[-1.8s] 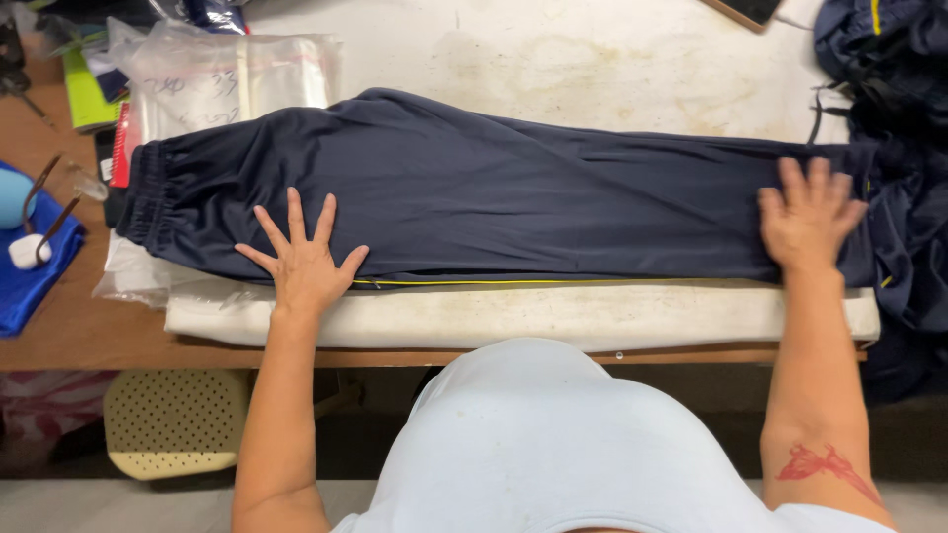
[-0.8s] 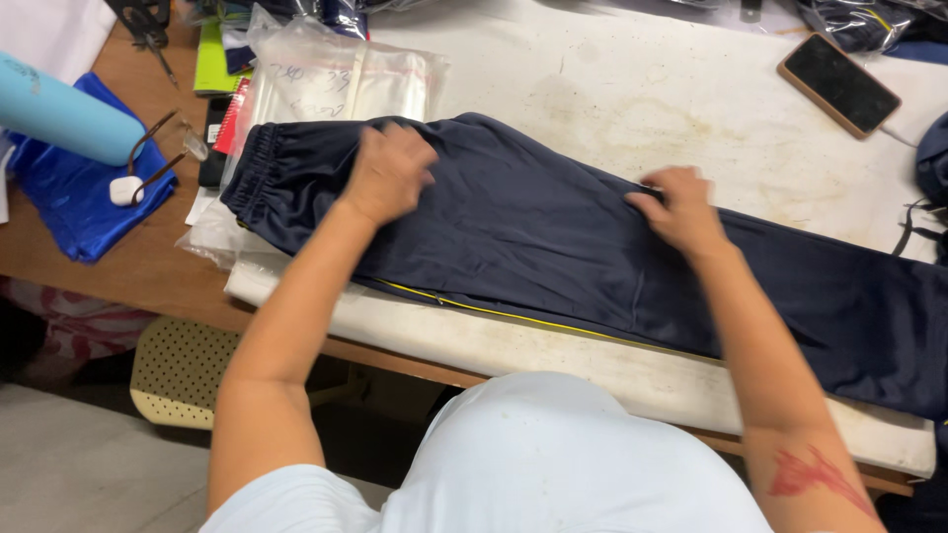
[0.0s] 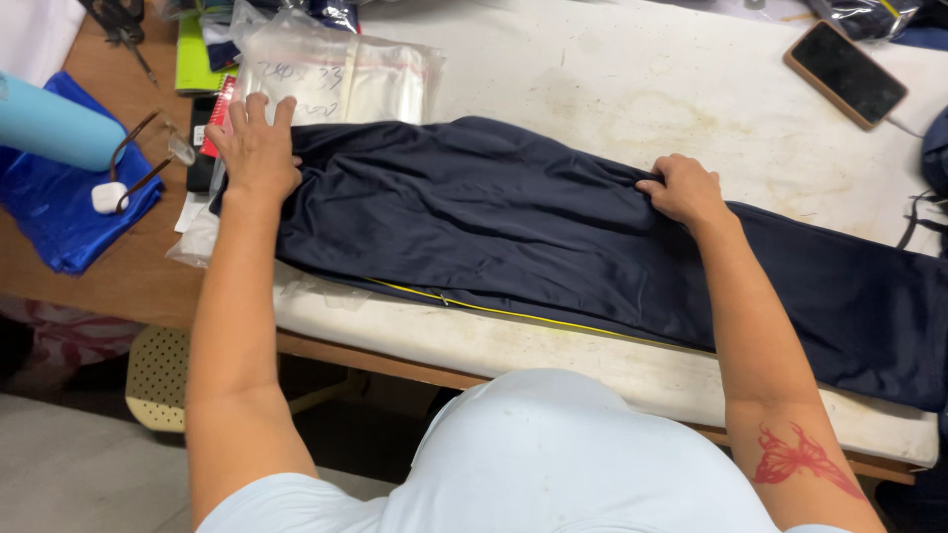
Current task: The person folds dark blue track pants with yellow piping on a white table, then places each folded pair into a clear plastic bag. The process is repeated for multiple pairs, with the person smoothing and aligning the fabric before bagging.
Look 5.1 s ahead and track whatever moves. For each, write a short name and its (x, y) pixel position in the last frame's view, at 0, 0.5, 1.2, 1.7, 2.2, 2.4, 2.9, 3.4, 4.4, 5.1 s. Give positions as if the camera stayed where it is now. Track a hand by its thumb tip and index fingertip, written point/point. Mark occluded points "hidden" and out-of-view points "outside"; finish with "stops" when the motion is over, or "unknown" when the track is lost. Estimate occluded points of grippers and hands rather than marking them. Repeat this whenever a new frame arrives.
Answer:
dark blue track pants with yellow piping: (570, 244) (555, 240) (591, 238) (553, 224) (570, 245) (557, 254) (578, 258) (577, 240) (570, 231) (585, 242)
left hand: (295, 168)/(283, 108) (238, 168)/(209, 166) (317, 183)/(322, 162) (435, 122)/(440, 105) (411, 193)/(435, 185) (352, 164)/(380, 130) (320, 150)/(321, 129) (564, 231)/(574, 190) (722, 270)/(727, 254) (689, 300)/(694, 252)
right hand: (639, 187)/(657, 184) (577, 291)/(589, 271) (753, 231)/(753, 222) (928, 259)/(926, 244) (936, 331)/(930, 320) (906, 300)/(945, 295) (909, 311)/(921, 323) (939, 301)/outside (944, 277)/outside unknown

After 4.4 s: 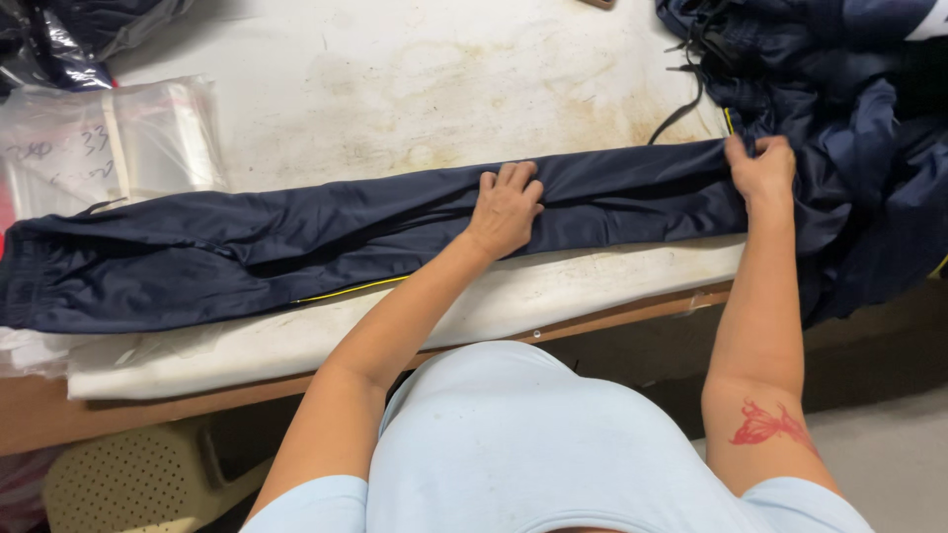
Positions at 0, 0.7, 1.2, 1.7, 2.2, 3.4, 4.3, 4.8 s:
dark blue track pants with yellow piping: (407, 225) (413, 232) (267, 244) (243, 249) (407, 229) (389, 227) (408, 234) (389, 228)
left hand: (539, 211)/(536, 194) (520, 249)/(508, 204) (144, 176)/(248, 172) (77, 245)/(32, 238) (266, 255)/(220, 247) (482, 182)/(469, 160) (424, 161)/(417, 132) (224, 234)/(206, 232)

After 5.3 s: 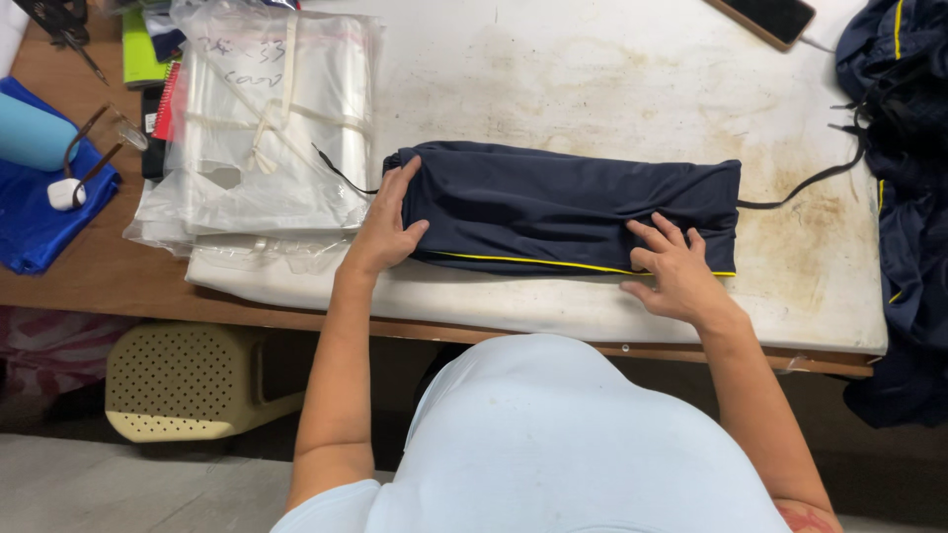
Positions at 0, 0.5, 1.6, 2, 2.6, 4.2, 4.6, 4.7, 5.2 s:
dark blue track pants with yellow piping: (563, 210) (559, 204) (551, 203) (544, 197) (551, 199) (560, 202) (494, 193) (490, 189) (473, 212)
left hand: (423, 224)/(416, 156) (429, 229)/(402, 224) (456, 244)/(396, 218) (490, 217)/(444, 194) (488, 214)/(485, 162) (548, 224)/(554, 180) (535, 231)/(537, 204) (548, 244)/(541, 214) (408, 230)/(391, 220)
right hand: (627, 289)/(641, 276) (444, 152)/(447, 139) (458, 147)/(433, 115) (496, 156)/(435, 142) (465, 146)/(454, 127) (694, 181)/(689, 179) (420, 166)/(447, 158) (408, 166)/(428, 157) (434, 150)/(456, 130)

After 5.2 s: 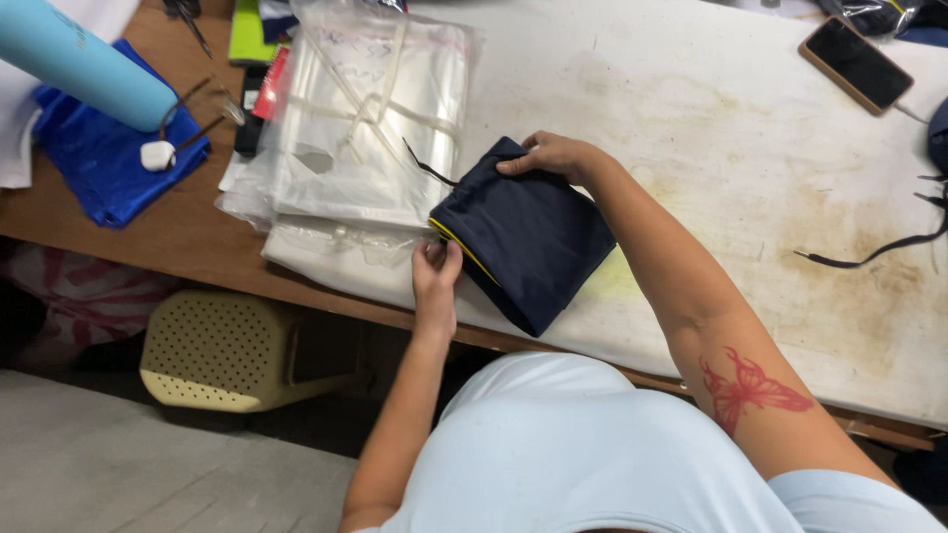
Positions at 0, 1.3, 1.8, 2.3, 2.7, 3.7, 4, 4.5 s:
dark blue track pants with yellow piping: (526, 237) (586, 187) (594, 188) (586, 197) (593, 201) (576, 254) (574, 239) (569, 238)
left hand: (463, 245)/(446, 232) (573, 233)/(580, 232) (585, 252)/(604, 238) (572, 266)/(606, 250) (527, 230)/(536, 216) (529, 204)/(508, 196) (538, 187)/(510, 171) (531, 206)/(534, 181)
right hand: (500, 172)/(520, 156) (580, 296)/(583, 293) (583, 287)/(586, 262) (591, 170)/(592, 139) (633, 187)/(660, 173) (611, 177)/(626, 177) (614, 177)/(632, 177) (569, 207)/(578, 165)

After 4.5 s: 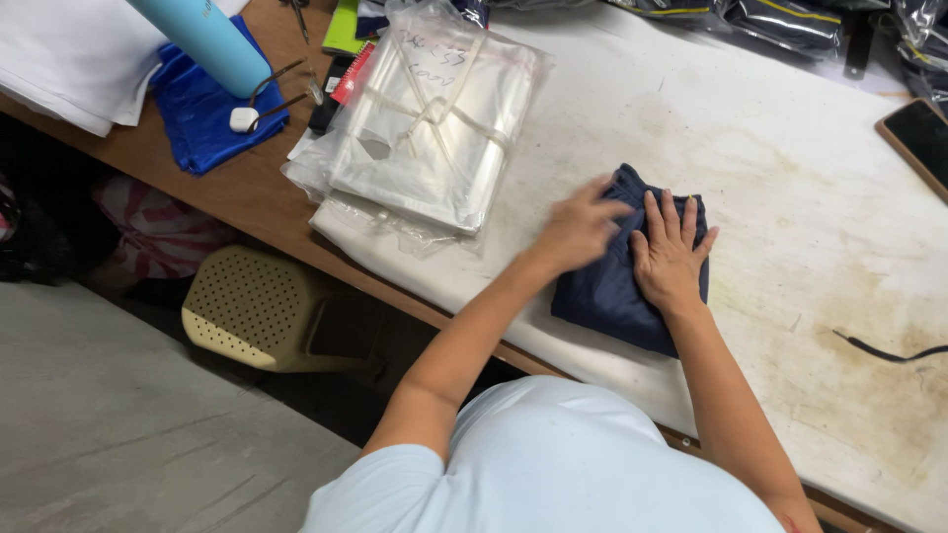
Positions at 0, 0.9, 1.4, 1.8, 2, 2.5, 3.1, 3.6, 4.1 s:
dark blue track pants with yellow piping: (630, 266) (642, 274) (639, 269) (636, 275) (635, 271) (643, 274) (651, 264) stops
clear plastic bag: hidden hidden (421, 139) (435, 136) (435, 137) (429, 173) (418, 168) (435, 179) (651, 236)
clear plastic bag: hidden hidden hidden hidden hidden hidden hidden (404, 205) (396, 175)
left hand: (595, 228)/(604, 204) (376, 168)/(372, 147) (414, 192)/(372, 132) (393, 173)/(389, 123) (394, 175)/(395, 137) (434, 259)/(429, 217) (424, 235)/(422, 232) (475, 255)/(468, 210) (422, 244)/(420, 207)
right hand: (635, 236)/(653, 196) (677, 261)/(695, 267) (677, 259)/(697, 266) (676, 260)/(699, 268) (675, 260)/(699, 269) (680, 254)/(707, 244) (437, 239)/(444, 234) (474, 211)/(477, 209) (754, 164)/(749, 169)

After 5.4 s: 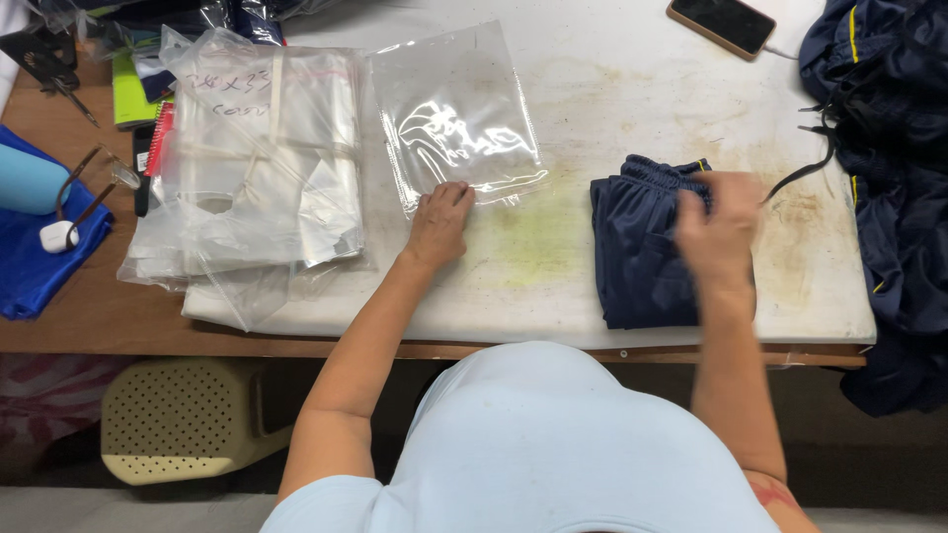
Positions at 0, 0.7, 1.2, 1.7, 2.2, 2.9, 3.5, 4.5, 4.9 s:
dark blue track pants with yellow piping: (667, 244) (676, 235) (676, 235) (676, 235) (676, 235) (676, 235) (668, 260) (592, 250) (585, 243)
clear plastic bag: (456, 118) (471, 122) (459, 120) (459, 128) (479, 85) (463, 151) (501, 157) (515, 121) (502, 114)
left hand: (451, 229)/(471, 193) (453, 212)/(457, 205) (452, 212)/(441, 174) (446, 201)/(414, 176) (437, 173)/(397, 146) (465, 256)/(472, 236) (485, 236)/(499, 220) (495, 217)/(524, 187) (486, 202)/(502, 170)
right hand: (682, 204)/(693, 191) (529, 170)/(532, 170) (515, 168)/(520, 166) (525, 168)/(546, 147) (480, 169)/(436, 136) (527, 236)/(519, 221) (704, 209)/(695, 204) (587, 191)/(602, 183) (575, 184)/(601, 168)

